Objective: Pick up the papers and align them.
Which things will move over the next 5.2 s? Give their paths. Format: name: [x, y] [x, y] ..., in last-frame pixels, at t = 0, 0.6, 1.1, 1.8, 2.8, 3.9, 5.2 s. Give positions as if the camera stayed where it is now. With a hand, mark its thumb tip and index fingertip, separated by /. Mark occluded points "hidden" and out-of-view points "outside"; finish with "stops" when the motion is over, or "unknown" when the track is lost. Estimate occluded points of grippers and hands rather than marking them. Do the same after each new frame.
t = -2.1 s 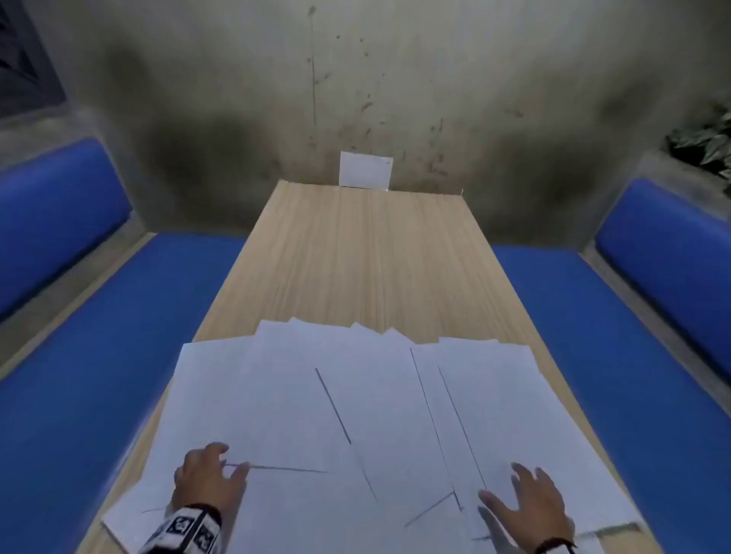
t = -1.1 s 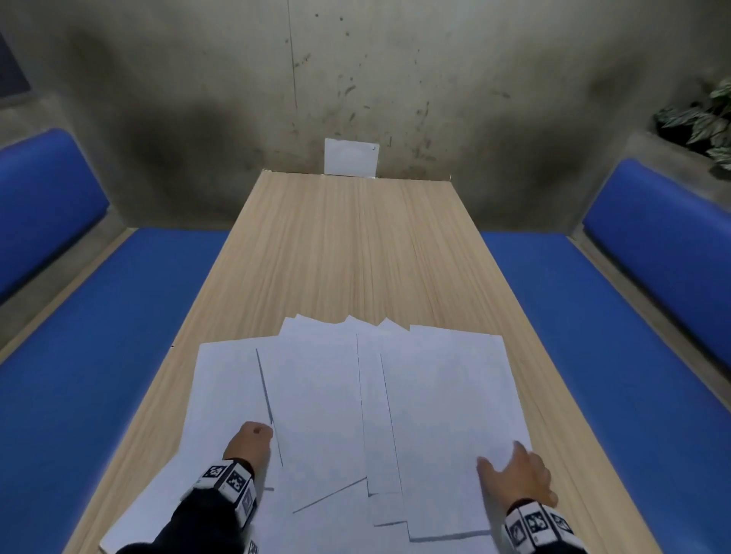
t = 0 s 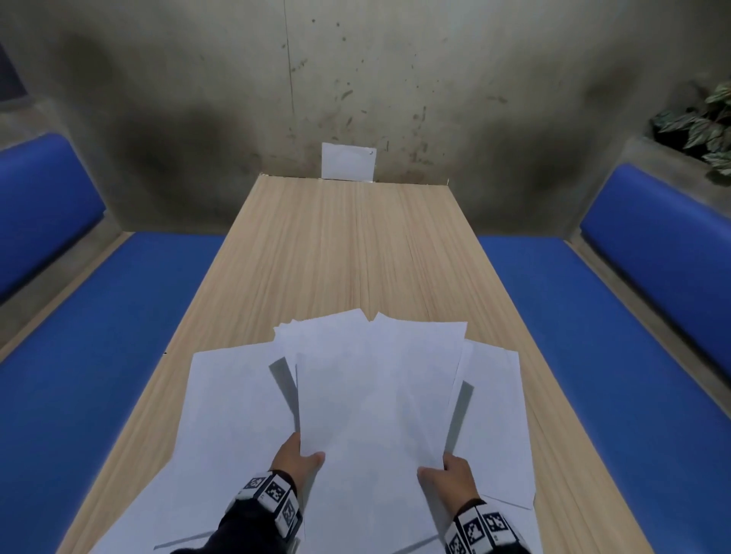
stack of white paper sheets: [371, 428] [365, 342] [345, 425] [330, 446] [330, 444] [335, 438] [339, 422]
left hand: [320, 453]/[313, 436] [297, 396]/[292, 380] [292, 397]/[274, 356] [225, 422]/[224, 419] [240, 473]/[235, 461] [257, 449]/[223, 451] [286, 458]/[257, 442]
right hand: [420, 475]/[418, 476] [426, 392]/[428, 390] [405, 386]/[411, 358] [493, 442]/[525, 461] [430, 453]/[437, 458] [404, 441]/[433, 440] [369, 446]/[393, 449]

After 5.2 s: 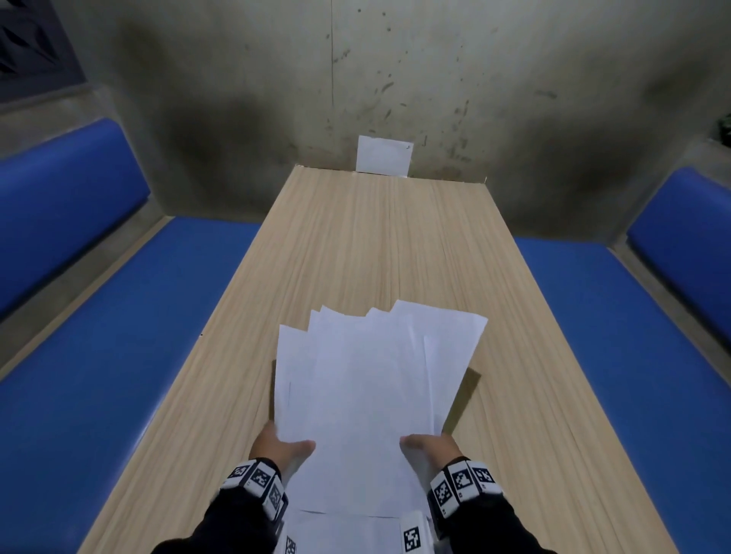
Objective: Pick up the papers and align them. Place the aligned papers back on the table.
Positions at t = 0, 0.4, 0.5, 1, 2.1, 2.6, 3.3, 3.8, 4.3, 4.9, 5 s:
stack of white paper sheets: [365, 417] [369, 375] [375, 323] [383, 360] [375, 401] [370, 386] [356, 388] [363, 376] [366, 398] [368, 429] [366, 428]
left hand: [313, 447]/[284, 428] [315, 407]/[304, 392] [314, 371]/[303, 361] [317, 403]/[313, 380] [321, 388]/[302, 350] [366, 372]/[343, 267] [254, 367]/[255, 352] [274, 387]/[263, 371] [276, 400]/[269, 376] [280, 430]/[284, 431] [278, 428]/[281, 429]
right hand: [395, 444]/[418, 449] [412, 409]/[417, 400] [421, 374]/[427, 365] [418, 400]/[426, 375] [433, 400]/[434, 359] [420, 369]/[422, 374] [466, 408]/[455, 360] [450, 402]/[452, 378] [450, 413]/[459, 386] [441, 431]/[445, 409] [441, 430]/[443, 411]

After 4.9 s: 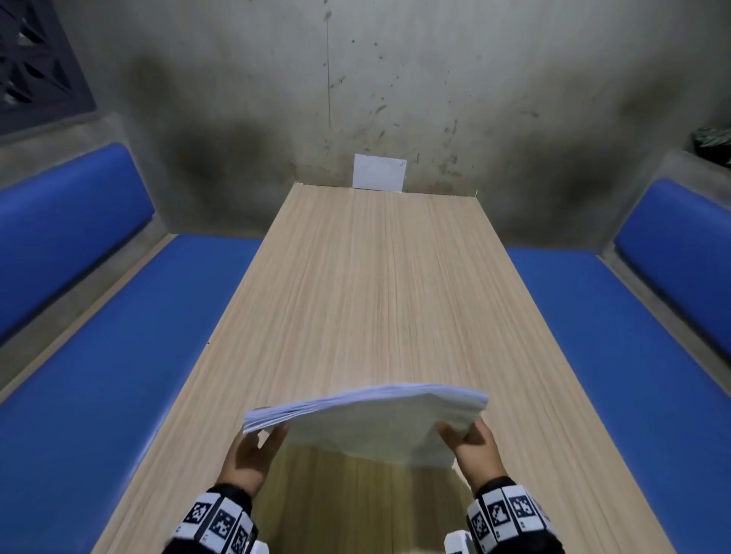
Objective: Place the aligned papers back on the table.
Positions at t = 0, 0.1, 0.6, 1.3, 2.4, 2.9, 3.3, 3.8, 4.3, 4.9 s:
stack of white paper sheets: [369, 423] [367, 421] [390, 375] [370, 394] [370, 394] [371, 401] [372, 394] [371, 395] [376, 386] [372, 471]
left hand: [287, 425]/[291, 425] [285, 422]/[288, 422] [366, 359]/[367, 327] [319, 378]/[304, 350] [327, 383]/[296, 351] [329, 362]/[336, 334] [332, 389]/[307, 372] [329, 406]/[304, 388] [319, 427]/[297, 409] [324, 473]/[301, 462]
right hand: [438, 423]/[441, 403] [437, 422]/[439, 405] [438, 357]/[419, 351] [431, 382]/[433, 359] [425, 386]/[453, 344] [441, 379]/[428, 358] [416, 395]/[423, 369] [416, 407]/[422, 381] [429, 441]/[421, 413] [422, 488]/[429, 482]

